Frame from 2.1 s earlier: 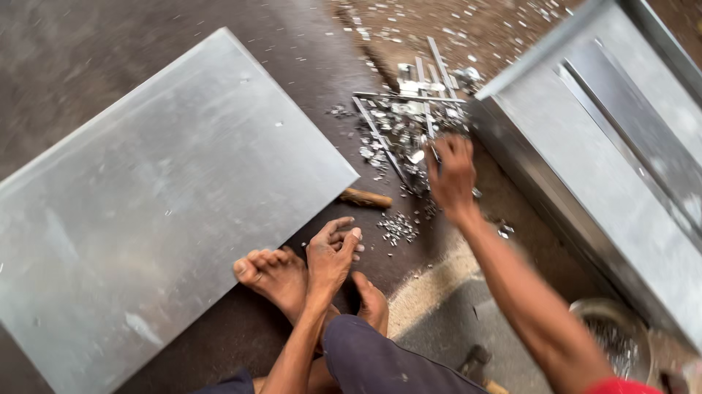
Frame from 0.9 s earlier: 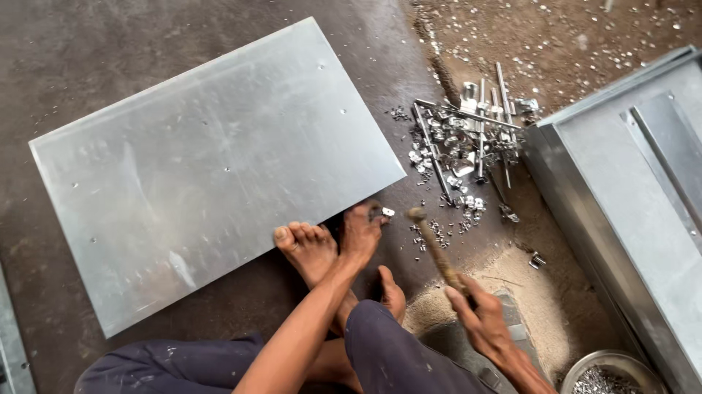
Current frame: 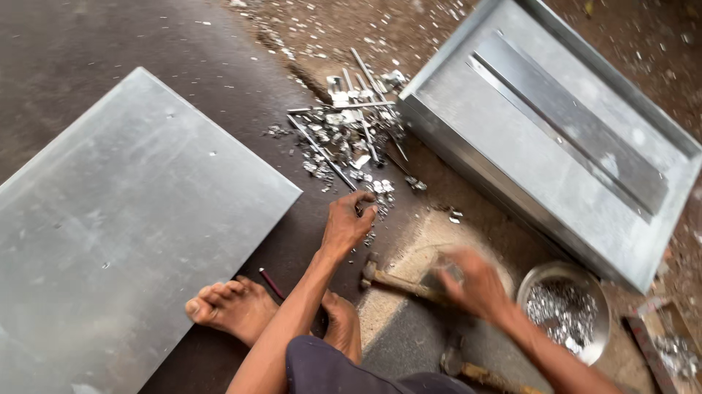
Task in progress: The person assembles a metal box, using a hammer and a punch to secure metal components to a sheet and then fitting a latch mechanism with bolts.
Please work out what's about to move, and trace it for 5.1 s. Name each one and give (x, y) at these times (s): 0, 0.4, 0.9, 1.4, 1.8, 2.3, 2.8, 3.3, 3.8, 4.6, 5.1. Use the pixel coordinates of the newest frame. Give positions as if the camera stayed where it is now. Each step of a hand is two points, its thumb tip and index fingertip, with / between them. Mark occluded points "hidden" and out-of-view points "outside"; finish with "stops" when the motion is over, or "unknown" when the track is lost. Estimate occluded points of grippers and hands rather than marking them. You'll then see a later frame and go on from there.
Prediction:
steel latch bolt with flat hasp handle: (324, 153) (324, 153) (324, 153) (324, 157) (305, 213) (209, 238) (195, 242) (199, 253) (195, 325) (175, 295) (113, 313)
small steel bolt guide bracket: hidden hidden hidden hidden (63, 346) (63, 346) (75, 320) (175, 300) (200, 344) (168, 318) (98, 335)
small steel bolt guide bracket: hidden hidden hidden hidden (102, 282) (102, 282) (102, 282) (102, 282) (142, 279) (153, 284) (85, 306)
small steel latch staple: hidden hidden hidden hidden (79, 327) (79, 327) (79, 327) (79, 327) (79, 327) (92, 326) (134, 330)
left hand: (373, 207)/(372, 200) (364, 226)/(362, 222) (353, 213)/(359, 217) (219, 255)/(206, 243) (270, 268)/(241, 228) (239, 245)/(240, 233) (130, 307)/(118, 300) (154, 280)/(144, 267) (162, 271)/(175, 264) (120, 324)/(103, 316) (158, 329)/(156, 310)
right hand: (439, 272)/(436, 260) (429, 199)/(432, 177) (390, 201)/(393, 193) (353, 186)/(371, 186) (330, 204)/(334, 199) (272, 259)/(275, 246) (234, 262)/(238, 267) (246, 251)/(243, 263) (236, 302)/(259, 315) (215, 279)/(215, 287) (166, 310)/(156, 313)

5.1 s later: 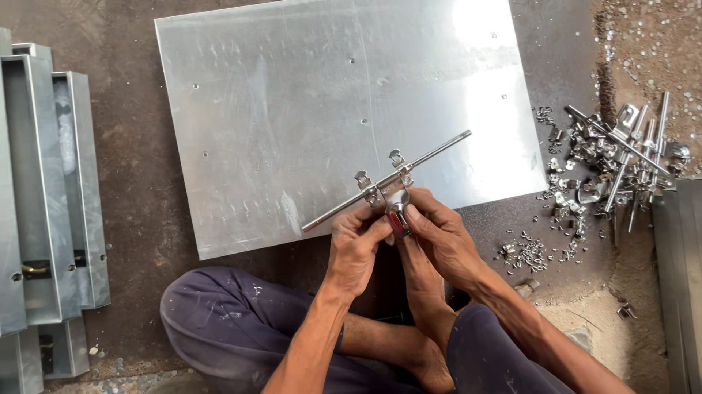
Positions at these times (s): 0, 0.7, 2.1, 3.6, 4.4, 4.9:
steel latch bolt with flat hasp handle: (387, 182) (373, 195) (376, 198) (364, 190) stops
small steel bolt guide bracket: (370, 190) (380, 211) (378, 211) (367, 205) stops
small steel bolt guide bracket: (401, 167) (366, 181) (368, 139) (349, 135) stops
small steel latch staple: (395, 210) (401, 189) hidden (389, 189) stops
short red pencil: hidden hidden hidden (388, 205) (377, 133) (371, 132)
left hand: (392, 218)/(399, 201) (366, 224)/(361, 211) (371, 137)/(349, 120) (368, 201)/(348, 120) (368, 202)/(352, 122) (370, 199)/(354, 122)
right hand: (412, 210)/(389, 200) (399, 208)/(388, 181) (407, 210)/(390, 184) (382, 212)/(381, 198) (378, 133)/(378, 125) (372, 137)/(371, 128)

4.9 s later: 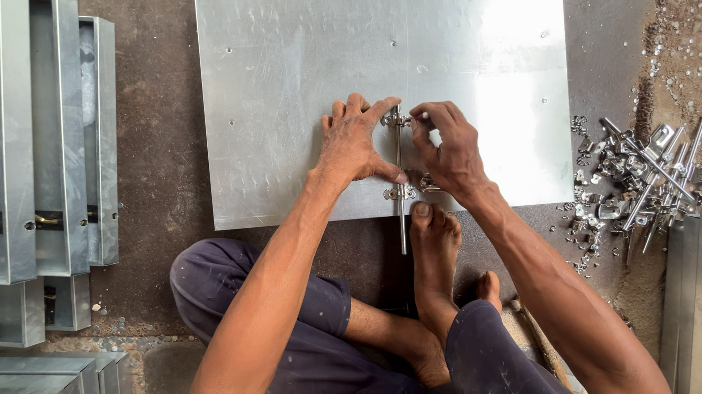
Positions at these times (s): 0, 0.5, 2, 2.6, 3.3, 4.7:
flat galvanized metal sheet: (386, 94) (386, 94) (386, 94) (386, 94) (386, 94) (395, 111)
steel latch bolt with flat hasp handle: (400, 178) (401, 180) (395, 179) (396, 180) (360, 243) (363, 234)
small steel bolt guide bracket: (396, 119) (394, 118) (396, 120) (396, 120) (399, 243) hidden
small steel latch staple: (428, 183) hidden (431, 180) (433, 182) (442, 179) hidden
short red pencil: (417, 117) (402, 116) (447, 196) (448, 182) hidden hidden
left hand: (401, 187)/(398, 103) (403, 186)/(398, 103) (424, 195)/(424, 175) (422, 193)/(426, 177) (364, 265)/(396, 238) (330, 216)/(339, 215)
right hand: (417, 123)/(417, 114) (396, 127)/(395, 110) (441, 205)/(445, 188) (436, 190)/(442, 176) (454, 201)/(462, 184) (538, 208)/(536, 214)

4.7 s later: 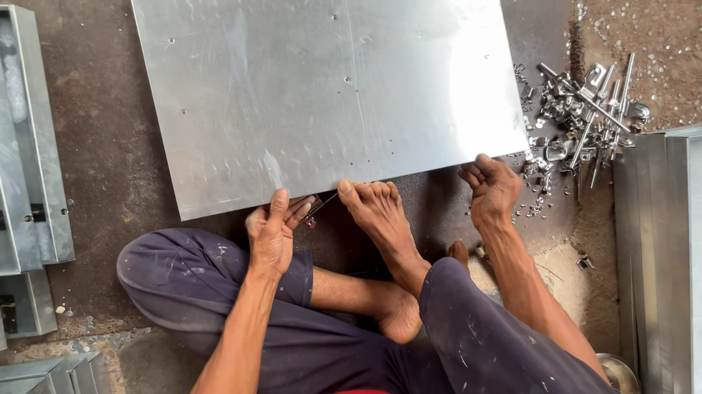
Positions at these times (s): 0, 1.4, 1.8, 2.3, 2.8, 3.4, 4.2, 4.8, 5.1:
wooden-handled ball-peen hammer: (489, 266) (516, 267) (457, 223) (458, 209) (559, 141) (567, 108) (440, 232) (500, 225) (467, 223)
round-headed steel punch: hidden (349, 156) (359, 161) (349, 156) (344, 149) (346, 157) (357, 169) (374, 160) (369, 152)
left hand: (283, 192)/(294, 191) (349, 160)/(353, 151) (359, 166)/(361, 155) (356, 161)/(357, 152) (354, 155)/(356, 149) (353, 164)/(356, 153) (354, 174)/(357, 165) (373, 164)/(374, 159) (377, 159)/(377, 152)
right hand: (485, 158)/(484, 165) (523, 317)/(527, 299) (473, 263)/(466, 242) (475, 259)/(470, 249) (561, 162)/(549, 183) (529, 146)/(540, 151) (465, 251)/(468, 247) (510, 271)/(508, 263) (482, 259)/(484, 258)

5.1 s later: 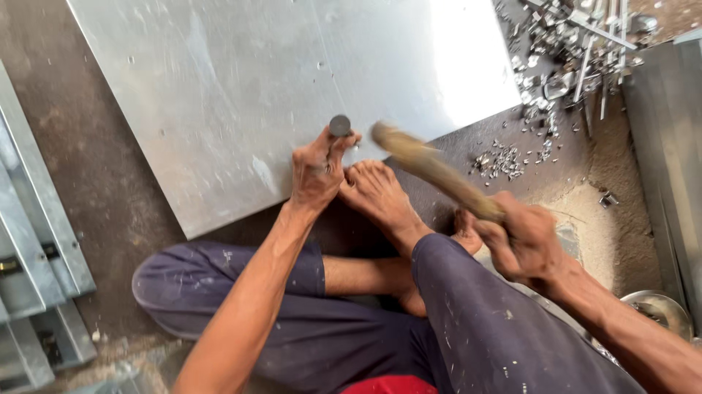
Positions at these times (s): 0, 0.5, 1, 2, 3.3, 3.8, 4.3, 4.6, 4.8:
flat galvanized metal sheet: (294, 66) (294, 66) (294, 66) (294, 66) (257, 60) (200, 48) stops
wooden-handled ball-peen hammer: (450, 181) (458, 175) (476, 147) (518, 156) (524, 14) (318, 111) (304, 81) (314, 84) (340, 58)
round-headed steel punch: (340, 129) (314, 126) (372, 106) (377, 119) (112, 195) (246, 69) (287, 74) (290, 71) (269, 60)
left hand: (350, 135)/(350, 127) (327, 131)/(327, 125) (375, 117)/(377, 106) (377, 130)/(382, 119) (126, 195)/(136, 199) (257, 70)/(265, 71) (291, 83)/(290, 74) (288, 76)/(292, 72) (283, 63)/(288, 60)
right hand: (479, 215)/(484, 213) (486, 218)/(496, 227) (495, 200)/(502, 214) (520, 211)/(520, 216) (492, 90)/(517, 88) (388, 157)/(391, 146) (395, 136)/(406, 142) (396, 140)/(410, 146) (412, 140)/(421, 151)

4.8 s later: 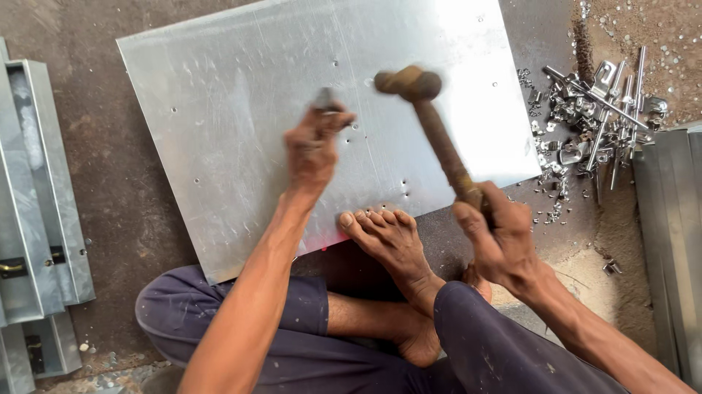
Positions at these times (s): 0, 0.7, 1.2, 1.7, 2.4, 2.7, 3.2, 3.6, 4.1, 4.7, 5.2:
wooden-handled ball-peen hammer: (441, 144) (460, 148) (489, 242) (487, 282) stops
small steel bolt guide bracket: hidden hidden hidden (319, 229) (319, 260) (241, 290) (373, 223) (380, 223) (379, 235) (375, 195) (349, 149)
round-headed steel punch: (328, 105) (366, 113) (334, 271) hidden hidden hidden hidden hidden hidden hidden hidden
left hand: (342, 110)/(345, 107) (369, 120)/(367, 117) (342, 274)/(331, 262) (296, 214)/(302, 220) (328, 265)/(323, 242) (236, 293)/(237, 255) (374, 238)/(378, 219) (381, 249)/(376, 224) (377, 258)/(377, 236) (355, 212)/(354, 193) (337, 149)/(331, 141)
right hand: (461, 204)/(466, 213) (467, 207)/(466, 212) (512, 273)/(523, 254) (487, 156)/(489, 139) (525, 198)/(527, 193) (515, 216)/(510, 204) (414, 238)/(414, 230) (391, 244)/(389, 234) (397, 245)/(398, 237) (390, 197)/(393, 178) (360, 148)/(359, 137)

